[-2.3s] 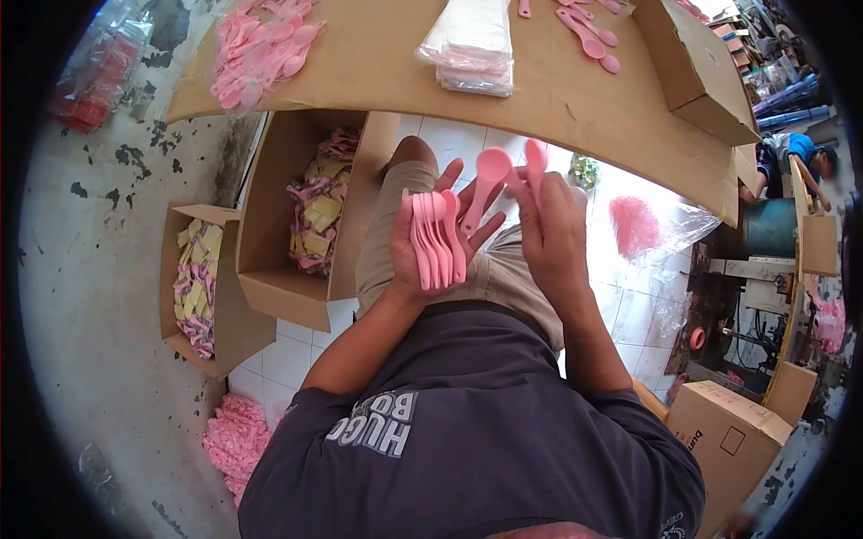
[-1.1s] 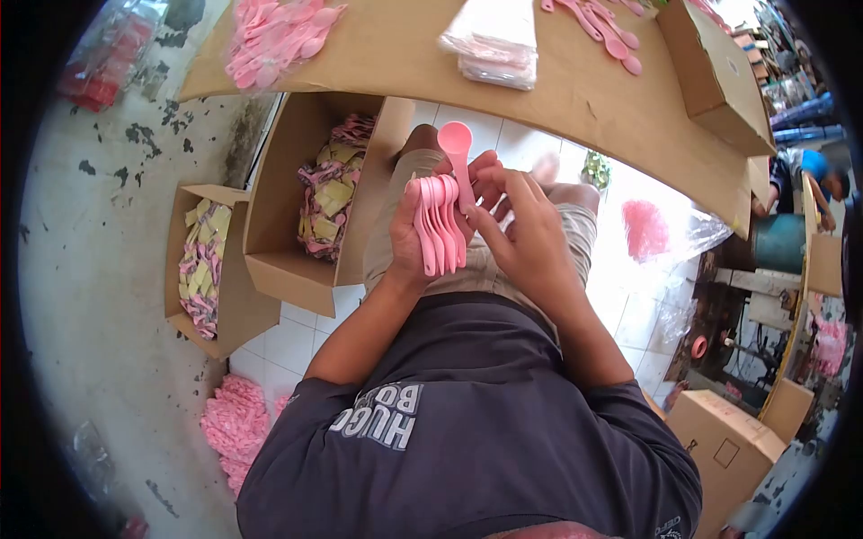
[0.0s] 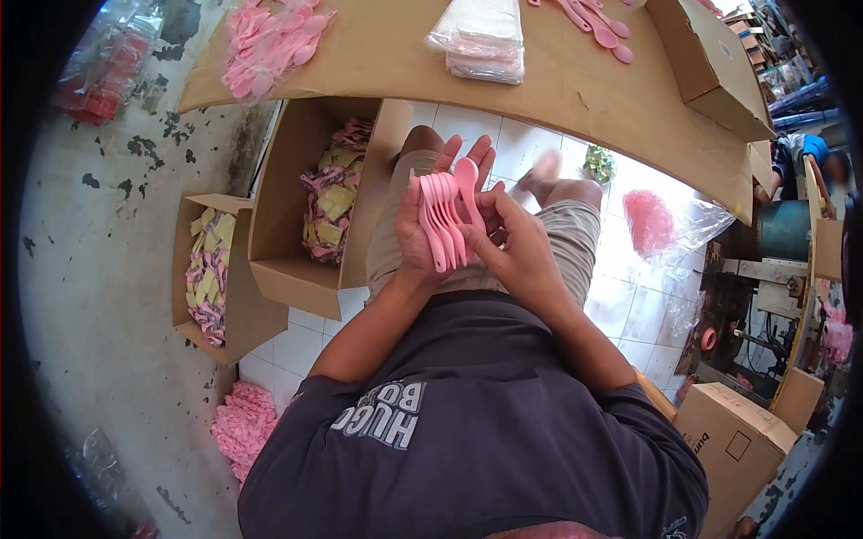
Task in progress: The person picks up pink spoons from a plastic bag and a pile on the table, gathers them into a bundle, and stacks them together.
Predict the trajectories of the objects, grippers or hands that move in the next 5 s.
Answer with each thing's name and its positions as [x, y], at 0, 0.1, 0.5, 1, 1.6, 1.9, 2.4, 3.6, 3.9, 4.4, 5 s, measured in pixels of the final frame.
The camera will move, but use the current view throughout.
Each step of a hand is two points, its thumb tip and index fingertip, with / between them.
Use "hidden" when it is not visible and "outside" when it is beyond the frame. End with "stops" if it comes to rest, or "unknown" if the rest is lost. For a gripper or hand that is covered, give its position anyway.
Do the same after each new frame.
stack of pink spoons: [441, 221] [443, 220] [451, 221] [451, 216] [430, 210] [445, 212] [447, 204] [469, 205] [485, 197] [507, 191] [485, 195]
pink plastic spoon: [469, 191] [476, 193] [488, 196] [538, 145] hidden hidden hidden hidden hidden hidden hidden
left hand: [406, 170]/[461, 132] [407, 168]/[464, 133] [420, 170]/[473, 135] [413, 165]/[463, 134] [387, 168]/[432, 126] [413, 164]/[458, 127] [422, 168]/[444, 137] [425, 159]/[465, 140] [427, 162]/[469, 139] [454, 163]/[476, 141] [454, 165]/[464, 154]
right hand: [466, 227]/[475, 204] [465, 229]/[473, 208] [475, 221]/[486, 204] [519, 156]/[525, 154] [483, 168]/[483, 155] [467, 204]/[478, 168] [452, 235]/[463, 207] [474, 203]/[493, 188] [473, 211]/[486, 195] [503, 190]/[497, 183] [481, 195]/[481, 182]

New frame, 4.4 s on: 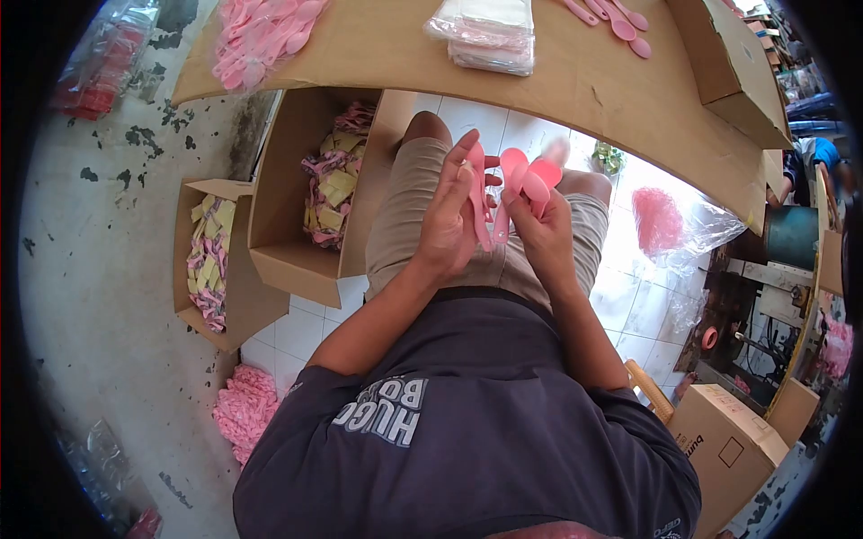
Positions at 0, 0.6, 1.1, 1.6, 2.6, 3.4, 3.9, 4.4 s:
stack of pink spoons: [512, 191] [489, 194] [488, 190] [602, 47] hidden hidden hidden hidden
bunch of pink spoons: hidden hidden hidden hidden [258, 0] outside outside [471, 202]
clear plastic bag of spoons: [266, 36] [266, 36] [266, 36] [266, 36] [266, 36] [275, 21] [268, 28] [268, 28]
left hand: [456, 160]/[480, 136] [456, 162]/[467, 150] [453, 166]/[477, 151] [449, 183]/[477, 171] [233, 13]/outside outside outside [502, 214]/[509, 184]
right hand: [508, 190]/[502, 182] [485, 193]/[485, 179] [474, 201]/[490, 173] [583, 60]/[581, 47] [607, 61]/[607, 68] [619, 64]/[619, 71] [621, 67]/[621, 74] [491, 252]/[527, 101]

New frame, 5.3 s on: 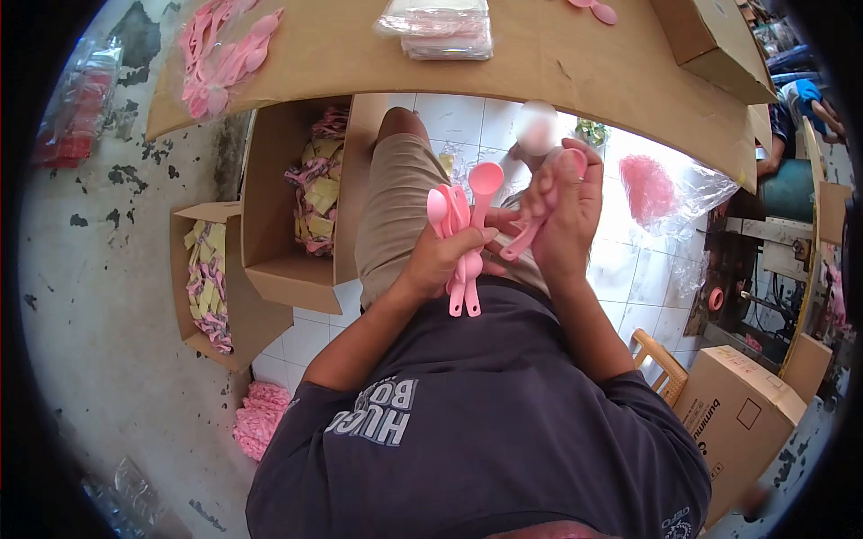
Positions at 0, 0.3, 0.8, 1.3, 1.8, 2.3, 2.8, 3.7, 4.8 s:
bunch of pink spoons: [462, 236] [462, 234] [473, 248] [458, 244] [439, 224] [446, 222] [456, 222] [476, 226] [492, 247]
left hand: [489, 224]/[505, 205] [493, 230]/[508, 225] [507, 234]/[505, 224] [472, 216]/[507, 202] [441, 189]/[463, 161] [461, 193]/[473, 157] [453, 181]/[464, 156] [434, 174]/[479, 156] [217, 28]/[207, 31]
right hand: [568, 156]/[565, 142] [501, 181]/[514, 147] [485, 208]/[489, 166] [563, 162]/[536, 139] [493, 225]/[506, 207] [479, 233]/[489, 212] [464, 237]/[477, 217] [469, 231]/[466, 222] [472, 260]/[477, 246]

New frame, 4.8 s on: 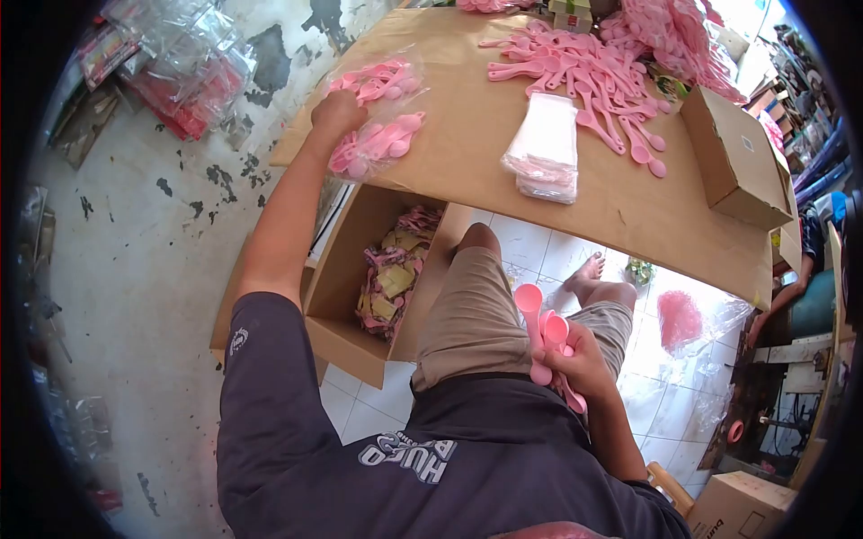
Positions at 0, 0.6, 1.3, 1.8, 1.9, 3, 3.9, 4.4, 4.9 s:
bunch of pink spoons: [549, 344] [629, 313] hidden hidden hidden hidden hidden hidden hidden
bunch of pink spoons: hidden hidden hidden [381, 81] [381, 81] [393, 84] [385, 91] [366, 76] [368, 66]
left hand: [364, 102]/[353, 99] [364, 67]/[363, 73] [568, 41]/[562, 17] [345, 70]/[329, 60] [344, 71]/[329, 62] [377, 87]/[382, 71] [373, 96]/[381, 81] [360, 84]/[361, 73] [356, 78]/[354, 69]
right hand: [534, 348]/[538, 340] [618, 319]/[617, 302] [637, 63]/[656, 57] [683, 194]/[682, 191] stops

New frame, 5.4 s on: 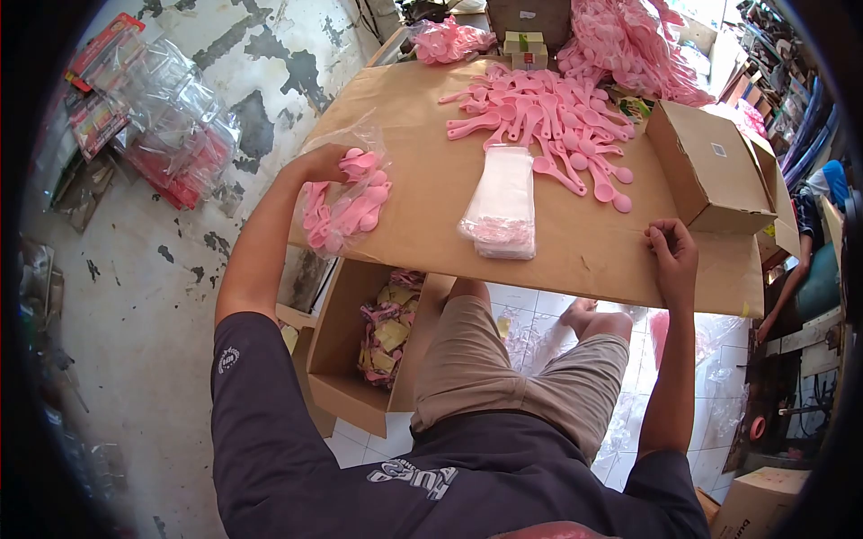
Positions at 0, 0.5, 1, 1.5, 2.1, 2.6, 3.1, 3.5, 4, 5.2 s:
bunch of pink spoons: [356, 163] [358, 162] [359, 165] [364, 168] [353, 172] [322, 174] [334, 167] [336, 163] [290, 141] [474, 331]
left hand: [348, 177]/[365, 153] [351, 182]/[359, 165] [352, 184]/[347, 173] [352, 184]/[349, 175] [347, 179]/[340, 165] [328, 187]/[314, 171] [336, 185]/[323, 173] [339, 178]/[327, 165] [307, 146]/[306, 139] [512, 333]/[507, 326]
right hand: [655, 225]/[652, 225] [654, 224]/[653, 224] [655, 225]/[652, 225] [655, 225]/[652, 225] [654, 226]/[652, 226] [654, 227]/[652, 226] [654, 227]/[652, 226] [656, 227]/[653, 227] [655, 227]/[653, 226] [515, 372]/[520, 359]

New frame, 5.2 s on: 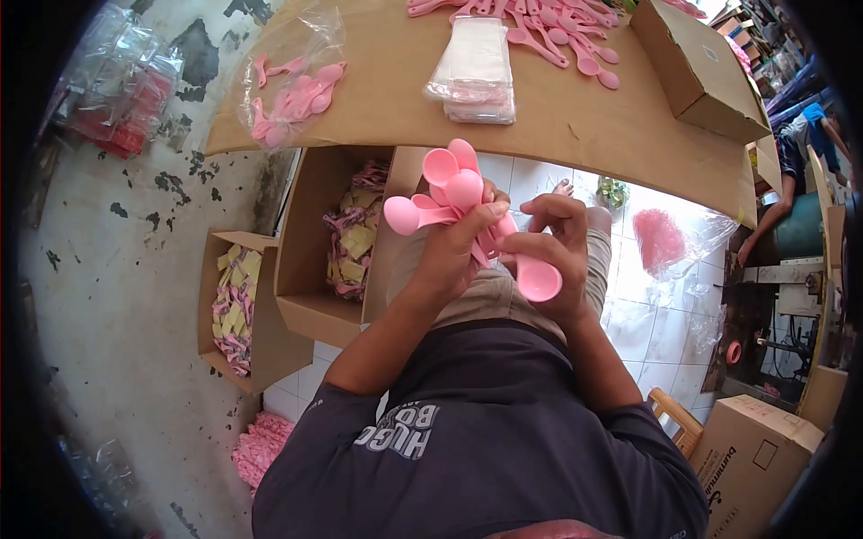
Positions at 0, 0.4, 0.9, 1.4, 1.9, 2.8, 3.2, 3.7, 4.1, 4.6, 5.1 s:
bunch of pink spoons: [452, 202] [499, 227] [510, 285] [494, 266] [476, 246] [474, 231] [480, 238] stops
small bunch of pink spoons: [529, 267] [496, 296] [516, 252] [501, 327] [574, 210] [579, 208] [559, 222] [566, 218] [550, 221] [545, 227] [573, 214]
left hand: [499, 201]/[491, 193] [521, 245]/[515, 234] [535, 304]/[531, 290] [522, 338]/[539, 295] [512, 259]/[505, 249] [509, 238]/[507, 227] [517, 245]/[514, 235] [505, 235]/[513, 225] [510, 239]/[514, 230] [514, 246]/[512, 232] [514, 244]/[517, 240]
right hand: [507, 248]/[513, 229] [501, 268]/[499, 240] [516, 252]/[519, 238] [494, 318]/[466, 304] [541, 209]/[530, 196] [556, 205]/[547, 203] [516, 222]/[515, 215] [551, 199]/[535, 209] [536, 204]/[515, 204] [512, 229]/[514, 215] [549, 206]/[545, 198]

